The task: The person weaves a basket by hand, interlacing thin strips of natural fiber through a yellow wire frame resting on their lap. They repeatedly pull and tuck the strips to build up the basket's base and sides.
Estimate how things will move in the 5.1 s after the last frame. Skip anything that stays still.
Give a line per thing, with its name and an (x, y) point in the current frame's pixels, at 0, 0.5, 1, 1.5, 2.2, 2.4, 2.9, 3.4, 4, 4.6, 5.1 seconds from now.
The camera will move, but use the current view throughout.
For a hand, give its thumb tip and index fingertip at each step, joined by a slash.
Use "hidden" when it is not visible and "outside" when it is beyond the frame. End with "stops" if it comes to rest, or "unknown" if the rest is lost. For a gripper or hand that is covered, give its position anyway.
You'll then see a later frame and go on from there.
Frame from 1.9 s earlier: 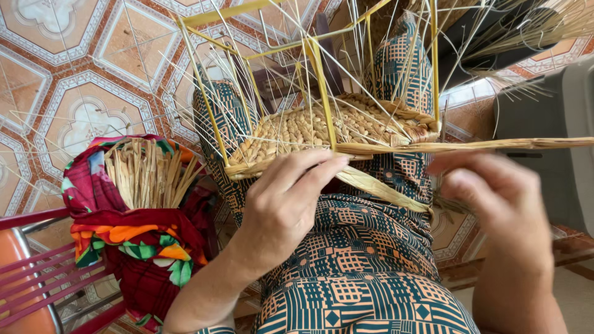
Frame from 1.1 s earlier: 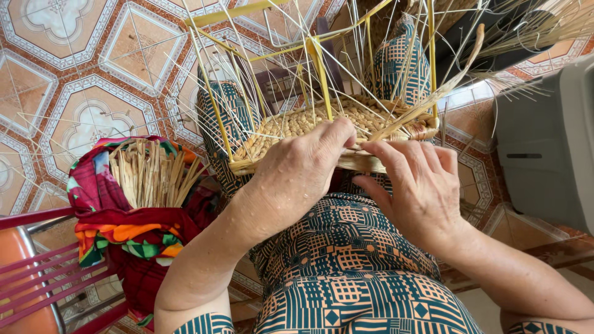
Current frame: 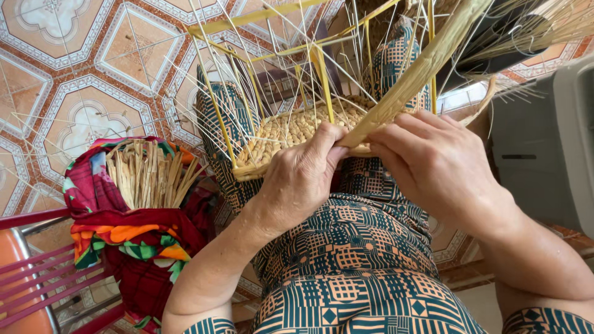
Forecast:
wide pale fiber strip: (418, 74) (460, 74) (411, 77) (464, 88) (454, 76) (481, 85) (409, 71) (418, 141) (448, 133) (509, 181) (502, 174)
narrow tan fiber strip: (483, 104) (414, 135) (359, 161) (373, 164) (357, 161) (362, 162) (375, 166) (385, 165) (371, 182) (449, 161) (446, 193)
left hand: (345, 145)/(341, 137) (339, 152)/(339, 139) (338, 152)/(335, 140) (344, 157)/(342, 147) (345, 156)/(345, 143) (343, 155)/(346, 145) (340, 143)/(337, 134) (351, 156)/(359, 137) (354, 143)/(350, 133) (360, 156)/(357, 144) (364, 163)/(365, 148)
right hand: (378, 146)/(372, 134) (428, 102)/(412, 105) (376, 153)/(377, 140) (397, 122)/(408, 105) (369, 149)/(366, 133) (355, 151)/(349, 103) (452, 134)/(444, 133) (407, 146)/(422, 127) (379, 212)/(383, 196) (385, 168)/(381, 144) (386, 163)/(384, 142)

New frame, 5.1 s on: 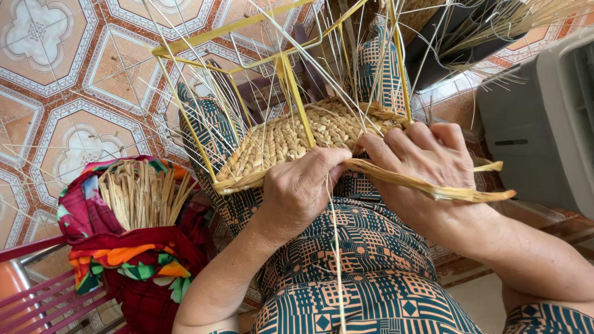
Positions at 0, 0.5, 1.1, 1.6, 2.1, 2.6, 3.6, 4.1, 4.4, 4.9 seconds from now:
yellow wire-frame woven basket: (299, 113) (296, 113) (295, 113) (292, 112) (291, 112) (294, 111) (293, 113) (291, 112) (288, 108) (282, 111)
wide pale fiber strip: (484, 167) (469, 172) (380, 181) (384, 167) (396, 168) (453, 145) (421, 78) (487, 68) (511, 109) (405, 146)
narrow tan fiber strip: (432, 190) (424, 214) (408, 100) (394, 141) (404, 144) hidden hidden (402, 173) (407, 181) (388, 172)
left hand: (350, 167)/(347, 152) (343, 166)/(341, 158) (341, 147)/(337, 145) (362, 153)/(356, 144) (349, 146)/(343, 144) (363, 162)/(358, 151) (347, 149)/(340, 140) (371, 140)/(369, 134) (361, 150)/(361, 146) (361, 173)/(342, 152)
right hand: (372, 164)/(368, 143) (341, 148)/(344, 137) (431, 136)/(429, 137) (395, 147)/(396, 133) (411, 170)/(423, 153) (418, 164)/(422, 152) (386, 141)/(384, 135) (377, 111)/(388, 107) (404, 151)/(418, 121) (416, 155)/(426, 141)

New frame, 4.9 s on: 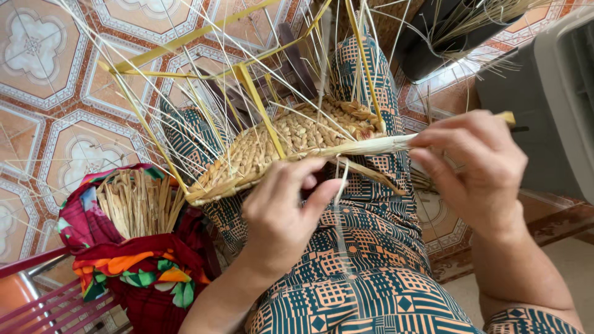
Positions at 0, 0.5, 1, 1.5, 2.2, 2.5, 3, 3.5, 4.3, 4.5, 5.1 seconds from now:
yellow wire-frame woven basket: (265, 116) (266, 115) (264, 116) (263, 115) (263, 118) (272, 131) (265, 128) (267, 127) (261, 127) stops
wide pale fiber strip: (394, 144) (383, 142) (370, 150) (385, 161) (412, 178) (403, 188) (391, 179) (380, 181) (362, 52) (344, 52) (360, 60)
narrow tan fiber strip: (371, 174) (545, 122) (406, 78) (479, 117) (446, 97) (393, 160) (376, 158) (412, 141) (386, 161) (400, 164) (430, 176)
left hand: (344, 177)/(323, 157) (354, 160)/(349, 144) (349, 141)/(343, 134) (342, 145)/(338, 142) (366, 159)/(365, 148) (376, 163)/(380, 149) (356, 203)/(342, 183) (360, 155)/(353, 142) (358, 138)/(350, 144) (364, 136)/(358, 139) (374, 186)/(375, 148)
right hand: (403, 154)/(412, 139) (408, 165)/(404, 148) (376, 154)/(371, 141) (368, 130)/(366, 125) (419, 132)/(448, 104) (397, 166)/(404, 152) (394, 154)/(404, 147) (393, 200)/(400, 180) (390, 113)/(378, 93) (379, 114)/(367, 84) (403, 129)/(395, 109)

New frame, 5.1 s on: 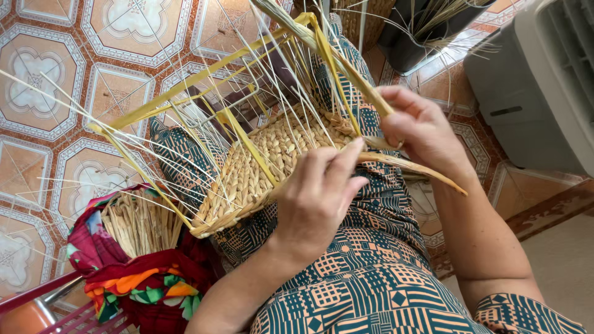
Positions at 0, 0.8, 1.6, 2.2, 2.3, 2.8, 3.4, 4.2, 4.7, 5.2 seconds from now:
wide pale fiber strip: (339, 60) (450, 80) (339, 238) (330, 247) (338, 245) (377, 232) (464, 198) (388, 175) (231, 242) (188, 230)
narrow tan fiber strip: (413, 167) (422, 164) (377, 160) (371, 122) (401, 94) (335, 92) (344, 126) (359, 180) (349, 189) (349, 189)
left hand: (362, 182)/(357, 145) (362, 152)/(364, 128) (356, 163)/(363, 141) (348, 151)/(353, 128) (352, 146)/(352, 125) (345, 126)/(326, 91) (342, 190)/(345, 179) (367, 156)/(359, 151) (315, 193)/(299, 187) (297, 206)/(281, 202)
right hand: (387, 123)/(378, 103) (471, 91)/(475, 82) (384, 174)/(380, 150) (367, 135)/(375, 116) (363, 130)/(369, 112) (375, 134)/(358, 120) (378, 157)/(368, 129) (359, 143)/(357, 118) (349, 146)/(341, 135) (339, 150)/(340, 135)

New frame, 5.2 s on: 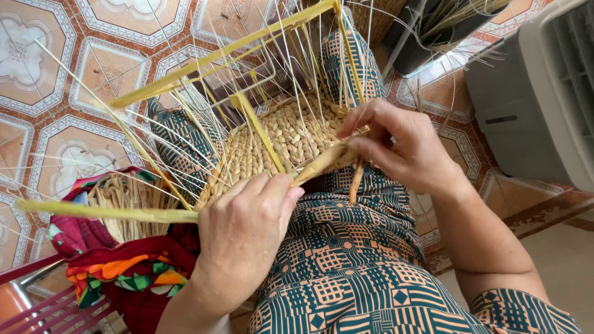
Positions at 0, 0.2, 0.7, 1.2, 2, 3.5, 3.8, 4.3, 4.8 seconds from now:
yellow wire-frame woven basket: (258, 122) (259, 121) (261, 122) (262, 124) (266, 122) (276, 120) (289, 117) (309, 90) (324, 84)
wide pale fiber strip: (186, 216) (191, 240) (200, 224) (173, 244) (332, 171) (292, 223) (305, 217) (338, 196) (352, 191)
left hand: (301, 197)/(284, 192) (304, 193)/(290, 186) (357, 168)/(354, 153) (317, 150)/(330, 131) (326, 168)/(317, 158) outside outside (109, 180)/(110, 172) (124, 186)/(126, 189)
right hand: (346, 144)/(349, 129) (350, 137)/(355, 126) (393, 115)/(391, 104) (348, 139)/(347, 132) (346, 153)/(341, 140) (356, 132)/(357, 124) (363, 126)/(363, 113) (414, 103)/(412, 82) (433, 95)/(431, 87)

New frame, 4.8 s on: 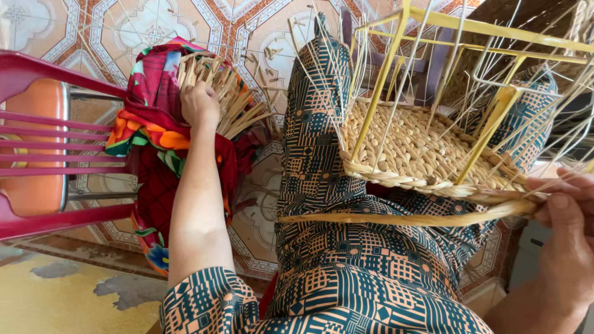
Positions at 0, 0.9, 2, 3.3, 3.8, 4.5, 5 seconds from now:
yellow wire-frame woven basket: (459, 116) (427, 118) (425, 117) (425, 120) (431, 120) (424, 121) (417, 118)
wide pale fiber strip: (408, 220) (305, 170) (309, 183) (377, 132) (341, 180) (307, 163) (297, 178)
golden fiber strip: hidden (473, 247) (486, 196) (446, 195) (430, 202) (410, 210) (306, 189)
left hand: (212, 74)/(212, 77) (470, 263)/(502, 223) (462, 192)/(461, 181) (477, 212)/(464, 192) (490, 193)/(482, 193) (395, 189)/(402, 172) (423, 181)/(423, 173)
right hand: (560, 195)/(563, 188) (484, 180)/(497, 173) (460, 228)/(478, 223) (457, 183)/(471, 176) (464, 177)/(467, 171) (461, 175)/(469, 179) (499, 177)/(495, 165)

